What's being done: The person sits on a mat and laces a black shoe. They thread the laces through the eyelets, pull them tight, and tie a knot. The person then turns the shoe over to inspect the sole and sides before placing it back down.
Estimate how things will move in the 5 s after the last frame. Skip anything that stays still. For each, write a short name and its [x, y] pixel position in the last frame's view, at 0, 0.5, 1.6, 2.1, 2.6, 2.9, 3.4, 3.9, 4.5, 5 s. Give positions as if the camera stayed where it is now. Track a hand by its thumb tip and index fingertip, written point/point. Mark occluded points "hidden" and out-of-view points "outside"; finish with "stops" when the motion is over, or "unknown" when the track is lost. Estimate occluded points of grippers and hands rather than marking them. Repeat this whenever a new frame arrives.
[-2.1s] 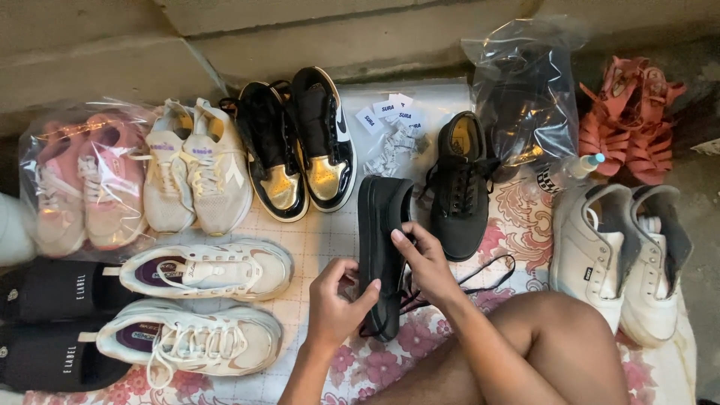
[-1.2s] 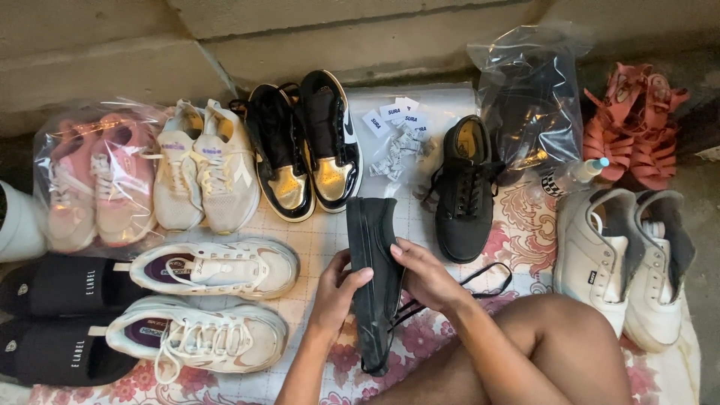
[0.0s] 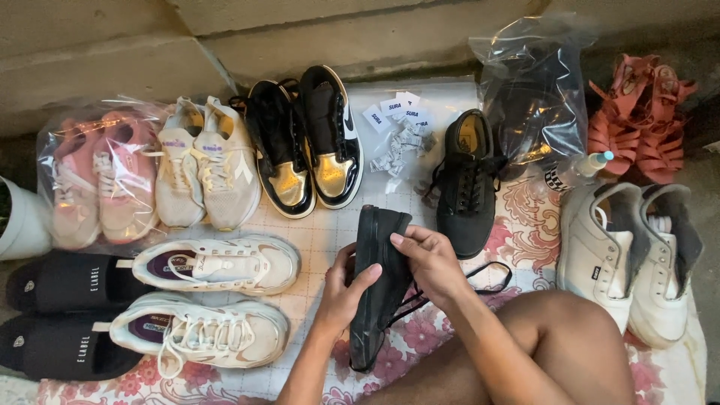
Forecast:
black shoelace: [470, 289] [487, 278] [461, 289] [460, 290] [461, 289] [463, 289] [462, 288] [468, 286] [474, 286] [468, 287]
left hand: [375, 271]/[368, 247] [360, 278]/[367, 247] [374, 276]/[367, 266] [363, 266]/[372, 259] [364, 267]/[371, 263] [357, 259]/[370, 263] [367, 267]/[373, 272] [376, 292]/[375, 281] [366, 289]/[369, 282] [351, 265]/[360, 257]
right hand: [398, 241]/[388, 236] [409, 263]/[386, 243] [383, 247]/[382, 215] [378, 251]/[377, 214] [389, 266]/[377, 215] [376, 272]/[380, 210] [372, 273]/[379, 210] [375, 280]/[379, 209] [387, 288]/[376, 211] [372, 277]/[372, 213]

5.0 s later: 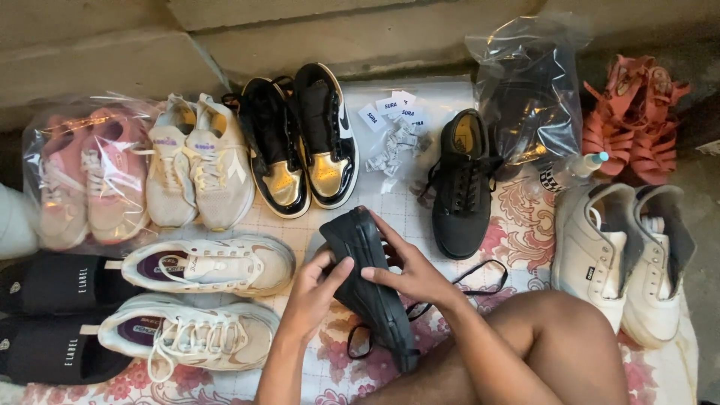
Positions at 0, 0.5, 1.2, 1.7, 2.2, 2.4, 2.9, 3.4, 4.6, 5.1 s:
black sneaker, partly laced: [369, 286] [366, 284] [371, 275] [372, 264] [366, 259] [366, 260] [381, 254] [379, 242] stops
black shoelace: [464, 286] [465, 282] [464, 285] [464, 283] [464, 284] [463, 283] [470, 280] [471, 278] [451, 291] [413, 312]
left hand: [347, 264]/[356, 257] [348, 255]/[355, 256] [356, 264]/[360, 269] [366, 275]/[363, 281] [366, 270]/[361, 277] [368, 264]/[366, 272] [386, 279]/[374, 274] [379, 272]/[349, 217] [366, 264]/[358, 278] [363, 301]/[361, 310]
right hand: [368, 276]/[368, 212] [370, 293]/[372, 215] [380, 284]/[377, 214] [382, 276]/[384, 205] [388, 267]/[385, 207] [386, 279]/[383, 207] [404, 252]/[397, 210] [400, 234]/[395, 210] [377, 256]/[392, 215] [399, 300]/[415, 287]

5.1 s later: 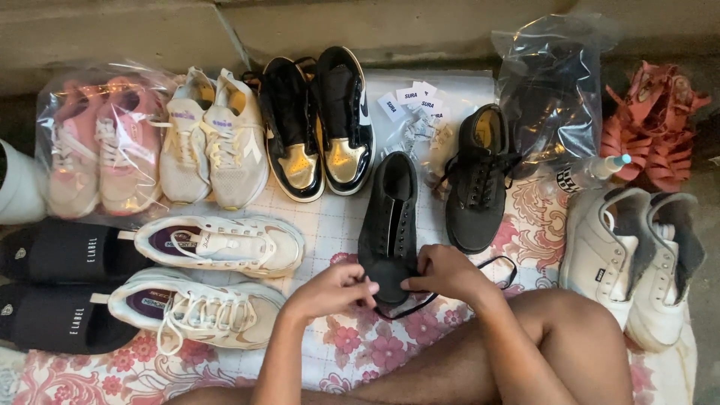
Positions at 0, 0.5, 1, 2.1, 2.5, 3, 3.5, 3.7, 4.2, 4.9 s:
black shoelace: [423, 301] [415, 294] [392, 275] [382, 277] [406, 277] [414, 283] [399, 291] [385, 323] [377, 343] [377, 343]
left hand: [375, 288]/[371, 297] [368, 263]/[373, 269] [339, 249]/[357, 217] [347, 237]/[354, 240] [407, 298]/[405, 284] [401, 302]/[410, 282] [392, 307]/[403, 295] [358, 336]/[382, 341] [393, 253]/[375, 219] [386, 244]/[370, 239]
right hand: [409, 290]/[424, 277] [413, 278]/[423, 276] [419, 258]/[422, 262] [426, 291]/[414, 282] [450, 277]/[437, 255] [441, 327]/[445, 320] [416, 314]/[409, 305] [445, 359]/[398, 347] [398, 239]/[423, 208] [404, 230]/[414, 219]

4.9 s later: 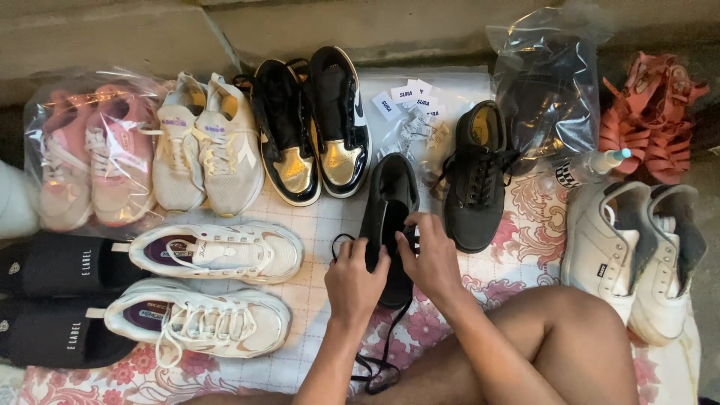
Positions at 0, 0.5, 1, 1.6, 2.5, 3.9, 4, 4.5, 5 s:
left hand: [382, 248]/[366, 242] [373, 248]/[371, 247] [375, 249]/[369, 247] [377, 249]/[370, 249] [382, 249]/[368, 249] [376, 242]/[373, 222] [377, 242]/[376, 227] [384, 246]/[383, 234] [391, 253]/[391, 243]
right hand: [400, 233]/[410, 221] [386, 235]/[399, 231] [385, 244]/[400, 245] [385, 243]/[402, 245] [419, 217]/[411, 226] [391, 246]/[381, 234] [394, 242]/[385, 235] [393, 244]/[379, 221] [403, 265]/[394, 208]

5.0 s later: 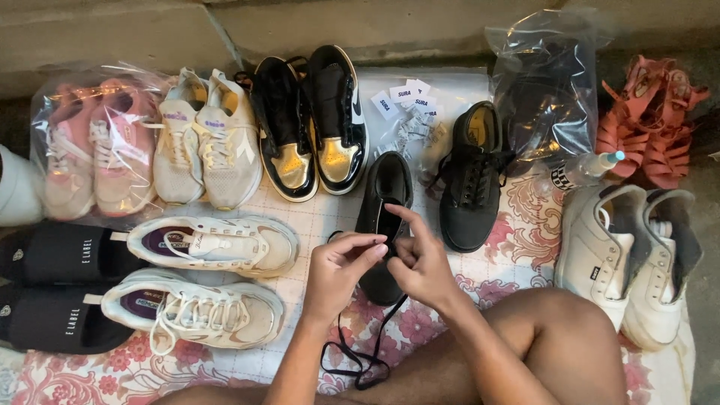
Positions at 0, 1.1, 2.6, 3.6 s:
left hand: [385, 250]/[386, 240] [391, 267]/[394, 253] [392, 254]/[392, 244] [367, 251]/[370, 241]
right hand: [397, 262]/[389, 206] [398, 271]/[380, 213] [386, 255]/[374, 215] [381, 253]/[372, 240]

